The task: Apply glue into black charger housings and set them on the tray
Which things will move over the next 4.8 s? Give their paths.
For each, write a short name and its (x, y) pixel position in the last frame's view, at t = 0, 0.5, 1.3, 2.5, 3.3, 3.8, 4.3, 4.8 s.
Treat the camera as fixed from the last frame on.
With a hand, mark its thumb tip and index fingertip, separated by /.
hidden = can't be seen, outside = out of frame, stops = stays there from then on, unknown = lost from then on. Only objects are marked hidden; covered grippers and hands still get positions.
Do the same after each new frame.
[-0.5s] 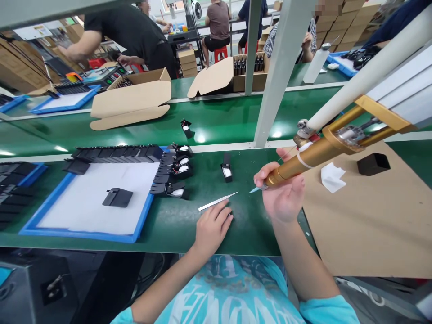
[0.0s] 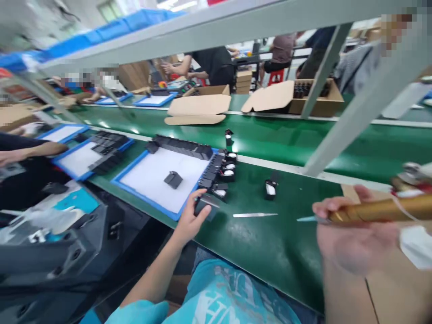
gold glue dispenser: (385, 211) (376, 209) (402, 203) (402, 204) (393, 202) (372, 209) (359, 211) (366, 212)
black charger housing: (206, 208) (179, 179) hidden (178, 184) stops
black charger housing: (229, 138) (229, 138) (211, 135) (258, 237) (260, 227) (258, 233) (255, 231) (258, 228)
left hand: (205, 205)/(203, 191) (187, 177)/(185, 166) (213, 136)/(209, 134) (266, 261)/(274, 232) (262, 242)/(267, 226) (262, 257)/(266, 222) (263, 244)/(267, 225) (264, 244)/(259, 223)
right hand: (397, 221)/(355, 187) (390, 217)/(350, 187) (386, 216)/(351, 185) (380, 217)/(348, 186) (383, 216)/(351, 185) (384, 211)/(350, 188) (371, 214)/(350, 190) (382, 216)/(338, 189)

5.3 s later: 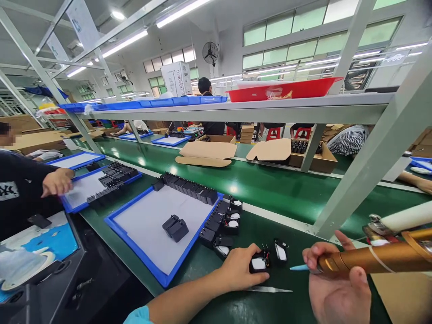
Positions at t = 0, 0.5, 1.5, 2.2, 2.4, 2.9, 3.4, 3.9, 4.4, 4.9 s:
gold glue dispenser: (381, 258) (375, 278) (377, 275) (421, 284) (419, 285) (416, 284) (416, 283) (418, 287) (417, 286) (416, 282)
black charger housing: (260, 263) (265, 273) (268, 278) (272, 274) (273, 276) (273, 276) (282, 290) (291, 296) (286, 287) (262, 310)
left hand: (268, 280)/(262, 257) (271, 292)/(269, 263) (277, 302)/(271, 267) (280, 289)/(277, 267) (282, 290)/(279, 268) (277, 286)/(278, 267) (288, 302)/(288, 279) (301, 311)/(297, 283) (298, 303)/(290, 283) outside/(266, 300)
right hand: (360, 264)/(335, 235) (358, 274)/(344, 247) (375, 281)/(343, 248) (394, 299)/(340, 250) (390, 297)/(339, 254) (391, 298)/(341, 251) (386, 299)/(340, 252) (388, 304)/(341, 263) (384, 300)/(341, 255) (380, 301)/(345, 253)

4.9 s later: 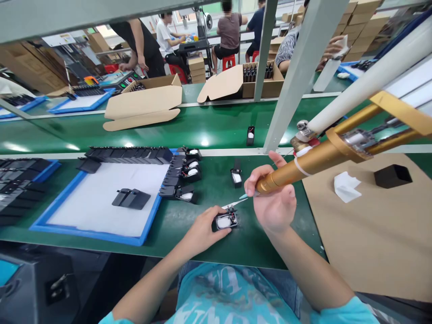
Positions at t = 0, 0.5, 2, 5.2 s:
gold glue dispenser: (316, 159) (314, 156) (315, 157) (291, 168)
black charger housing: (225, 221) (229, 219) (208, 216) hidden
black charger housing: (250, 135) (250, 135) (250, 135) (144, 135)
left hand: (229, 228)/(227, 214) (229, 219)/(237, 212) (199, 201)/(210, 198) (153, 130)/(148, 128)
right hand: (289, 185)/(271, 160) (287, 179)/(272, 162) (286, 176)/(272, 156) (296, 167)/(279, 150)

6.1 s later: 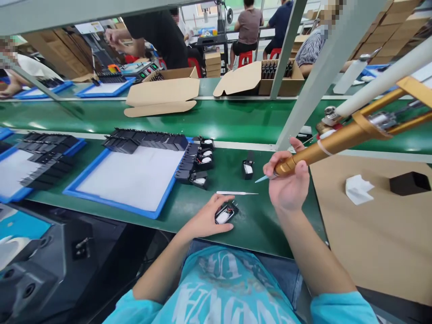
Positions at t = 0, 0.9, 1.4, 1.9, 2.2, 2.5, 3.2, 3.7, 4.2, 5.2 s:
gold glue dispenser: (334, 144) (336, 158) (337, 157) (337, 156) (338, 155) (338, 155) (337, 155) (336, 152) (336, 152) (332, 153)
black charger housing: (225, 213) (232, 200) (235, 197) (237, 196) (248, 198) (250, 198) (238, 198) (233, 203) (235, 206) (189, 186)
left hand: (230, 226)/(234, 199) (238, 206)/(232, 195) (242, 202)/(236, 191) (241, 201)/(238, 188) (254, 204)/(250, 189) (256, 203)/(253, 189) (244, 204)/(239, 193) (241, 205)/(244, 192) (236, 210)/(245, 194) (192, 187)/(190, 174)
right hand: (302, 159)/(292, 142) (310, 181)/(278, 159) (311, 180)/(284, 168) (313, 177)/(284, 151) (311, 177)/(283, 155) (310, 179)/(281, 166) (306, 177)/(283, 153) (305, 172)/(287, 147) (305, 171)/(288, 147) (304, 168)/(285, 147)

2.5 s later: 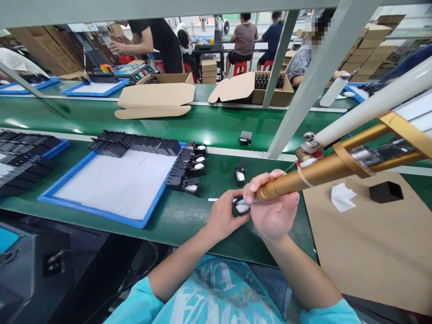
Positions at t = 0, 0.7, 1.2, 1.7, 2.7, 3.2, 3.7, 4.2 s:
gold glue dispenser: (321, 169) (320, 169) (320, 166) (319, 166) (316, 166) (314, 164) (313, 162) (320, 157)
black charger housing: (241, 206) (230, 206) (225, 211) (227, 214) (181, 193) (137, 171) stops
black charger housing: (245, 138) (245, 138) (245, 138) (245, 138) (245, 138) (245, 138) (203, 100) (220, 206)
left hand: (248, 211)/(244, 197) (235, 212)/(231, 201) (233, 213)/(236, 199) (227, 218)/(237, 202) (183, 194)/(182, 181) (155, 147)/(141, 132) (199, 123)/(193, 122) (217, 215)/(221, 206)
right hand: (297, 191)/(271, 177) (293, 189)/(272, 165) (292, 184)/(276, 159) (293, 183)/(277, 159) (291, 180)/(275, 158) (292, 174)/(277, 155) (293, 170)/(285, 153) (292, 172)/(283, 154)

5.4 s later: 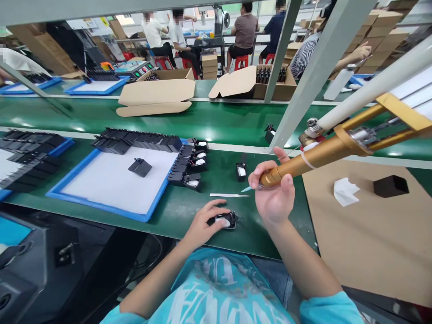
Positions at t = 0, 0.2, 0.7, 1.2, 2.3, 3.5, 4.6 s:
gold glue dispenser: (320, 154) (319, 161) (323, 166) (323, 166) (321, 166) (323, 158) (323, 158)
black charger housing: (225, 221) (225, 218) (224, 203) (224, 203) (238, 198) (221, 209) (225, 209)
left hand: (228, 221)/(230, 211) (230, 228)/(230, 213) (232, 209)/(226, 198) (233, 209)/(228, 198) (247, 204)/(242, 191) (227, 209)/(233, 197) (230, 215)/(234, 199)
right hand: (289, 172)/(277, 154) (296, 177)/(272, 159) (295, 184)/(270, 164) (295, 185)/(270, 164) (296, 184)/(270, 161) (295, 177)/(273, 157) (294, 176)/(273, 158)

